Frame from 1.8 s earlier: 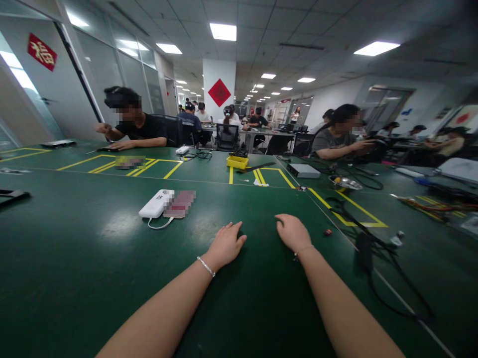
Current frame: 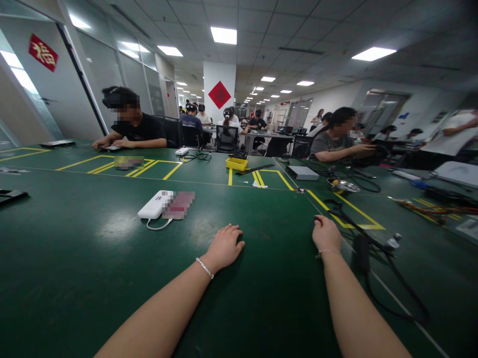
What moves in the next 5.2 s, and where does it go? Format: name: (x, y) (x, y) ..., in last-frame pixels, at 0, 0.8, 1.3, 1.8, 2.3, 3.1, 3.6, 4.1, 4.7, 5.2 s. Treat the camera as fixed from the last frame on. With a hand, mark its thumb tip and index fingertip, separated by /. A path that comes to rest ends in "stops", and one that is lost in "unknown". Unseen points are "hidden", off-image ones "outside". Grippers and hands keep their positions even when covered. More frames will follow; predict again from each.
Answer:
small black and silver connector: (314, 219) (236, 226) (236, 227) (243, 228) (242, 228) (238, 227) (239, 224) (241, 229) (246, 228) (244, 226)
small orange cap: (326, 235) (326, 235) (294, 233) (254, 231) (253, 226) (254, 227) (248, 227) (248, 226) (248, 224) (247, 222)
left hand: (244, 243)/(244, 234) (236, 226)/(241, 223) (236, 226)/(241, 223) (240, 229)/(245, 224) (242, 233)/(243, 224) (243, 234)/(239, 224) (242, 231)/(236, 223) (242, 236)/(244, 226) (247, 238)/(245, 227) (246, 231)/(243, 226)
right hand: (317, 221)/(315, 217) (292, 222)/(291, 213) (307, 232)/(303, 230) (252, 225)/(252, 223) (256, 229)/(253, 222) (256, 220)/(251, 230) (252, 230)/(251, 226) (253, 227)/(251, 223) (249, 228)/(247, 222) (250, 223)/(245, 221)

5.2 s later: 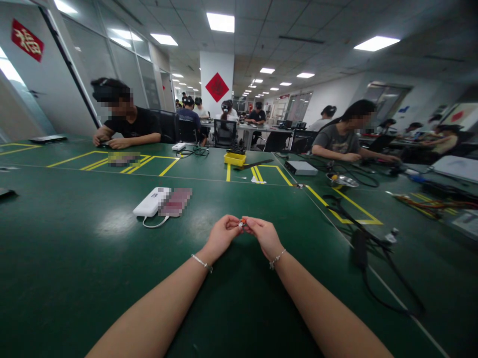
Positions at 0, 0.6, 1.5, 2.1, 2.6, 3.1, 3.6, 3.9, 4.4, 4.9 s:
small black and silver connector: (242, 225) (236, 217) (244, 206) (240, 209) (236, 215) (295, 215) (318, 224) (313, 218) hidden hidden
small orange cap: (244, 221) (238, 213) (244, 202) hidden hidden hidden hidden (315, 219) stops
left hand: (244, 229)/(240, 224) (240, 222)/(238, 219) (240, 216)/(239, 214) (239, 218)/(239, 217) (238, 225)/(238, 224) (238, 232)/(240, 228) (240, 253)/(246, 236) (239, 249)/(242, 227) unknown
right hand: (248, 221)/(243, 218) (244, 219)/(239, 216) (246, 217)/(241, 210) (245, 221)/(240, 213) (240, 226)/(238, 218) (298, 218)/(300, 217) (315, 224)/(322, 220) (248, 237)/(245, 222) (315, 222)/(319, 213) (316, 223)/(315, 222)

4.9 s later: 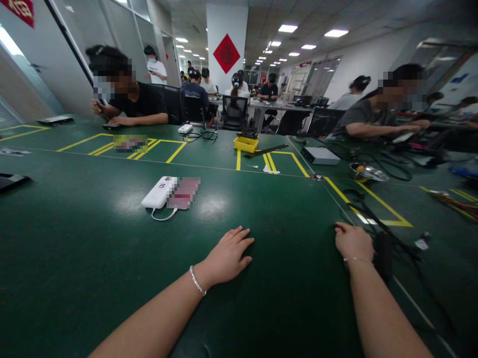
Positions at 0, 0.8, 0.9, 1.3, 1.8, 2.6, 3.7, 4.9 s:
small black and silver connector: hidden hidden (328, 221) (298, 225) (244, 232) (245, 234) (247, 239) (247, 234)
small orange cap: (349, 236) (349, 236) (349, 236) (349, 236) (315, 236) (258, 237) stops
left hand: (250, 260)/(256, 240) (251, 260)/(256, 242) (252, 255)/(256, 240) (249, 242)/(251, 238) (242, 233)/(243, 231) (248, 241)/(250, 228) (250, 248)/(246, 237) (243, 233)/(249, 229)
right hand: (339, 229)/(337, 226) (339, 226)/(337, 223) (329, 223)/(326, 219) (252, 244)/(243, 238) (336, 231)/(338, 221) (262, 238)/(259, 231) (261, 242)/(260, 234) (264, 236)/(262, 235)

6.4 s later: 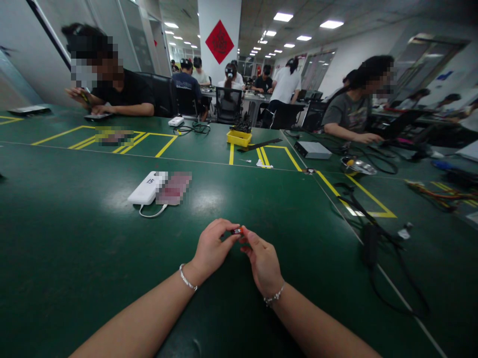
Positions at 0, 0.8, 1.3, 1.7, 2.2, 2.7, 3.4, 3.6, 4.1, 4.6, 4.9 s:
small black and silver connector: (237, 231) (275, 214) (336, 225) (338, 227) (338, 227) (328, 220) (316, 211) (254, 227) (236, 229) stops
small orange cap: (242, 229) (279, 212) (311, 219) (341, 226) (341, 226) (341, 226) (341, 226) (341, 226) hidden hidden hidden
left hand: (238, 235)/(240, 230) (237, 237)/(240, 222) (233, 240)/(237, 232) (233, 240)/(236, 225) (234, 242)/(237, 225) (230, 241)/(236, 226) (235, 239)/(238, 225) (242, 238)/(245, 224) (236, 230)/(241, 225) (239, 236)/(242, 226) (239, 236)/(242, 228)
right hand: (251, 235)/(243, 230) (281, 212)/(280, 209) (338, 225)/(335, 225) (295, 214)/(292, 204) (261, 232)/(254, 218) (335, 229)/(327, 221) (317, 215)/(313, 208) (261, 230)/(251, 218) (312, 218)/(312, 208) (305, 221)/(302, 220) (256, 231)/(254, 224)

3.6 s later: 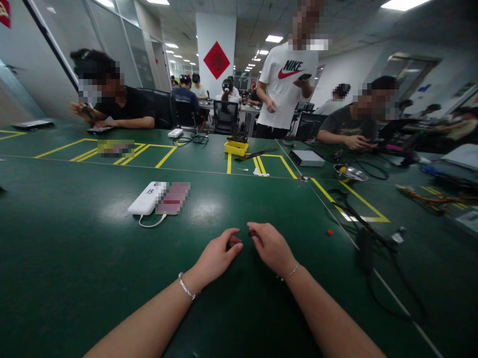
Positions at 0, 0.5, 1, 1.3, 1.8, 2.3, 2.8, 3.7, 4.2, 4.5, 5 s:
small black and silver connector: (250, 234) (233, 236) (233, 239) (233, 239) (239, 236) (239, 237) (235, 239) (237, 237) (232, 236) (233, 237) (236, 238)
small orange cap: (329, 232) hidden hidden hidden (250, 240) (246, 239) stops
left hand: (240, 245)/(242, 232) (234, 237)/(239, 232) (237, 243)/(240, 233) (237, 243)/(239, 235) (235, 237)/(240, 240) (235, 238)/(240, 240) (236, 244)/(238, 237) (236, 242)/(238, 234) (232, 238)/(238, 235) (235, 240)/(237, 231) (235, 243)/(239, 236)
right hand: (258, 237)/(248, 225) (307, 224)/(306, 214) (300, 227)/(297, 226) (252, 237)/(251, 231) (252, 232)/(249, 239) (249, 239)/(249, 236) (249, 237)/(247, 235) (248, 243)/(250, 235) (250, 235)/(248, 236) stops

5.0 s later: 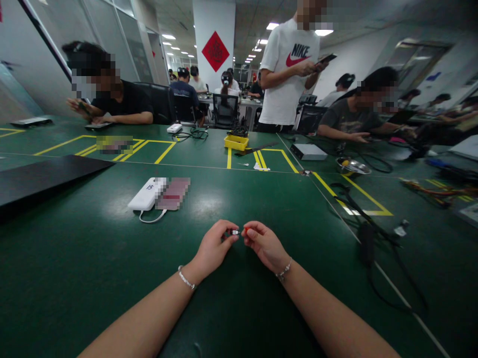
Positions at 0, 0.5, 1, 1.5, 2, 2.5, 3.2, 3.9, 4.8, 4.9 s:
small black and silver connector: (235, 233) (238, 233) (237, 232) (238, 232) (237, 231) (233, 230) (252, 224) (326, 223) (327, 223) hidden
small orange cap: (245, 232) (245, 230) (244, 231) (243, 230) (241, 228) (237, 227) (254, 221) hidden (330, 222) hidden
right hand: (249, 232)/(247, 228) (250, 230)/(246, 229) (247, 235)/(244, 228) (244, 233)/(245, 229) (245, 233)/(240, 226) (242, 239)/(237, 226) (258, 222)/(255, 217) (330, 223)/(329, 224) (273, 226)/(268, 215) (309, 220)/(304, 210)

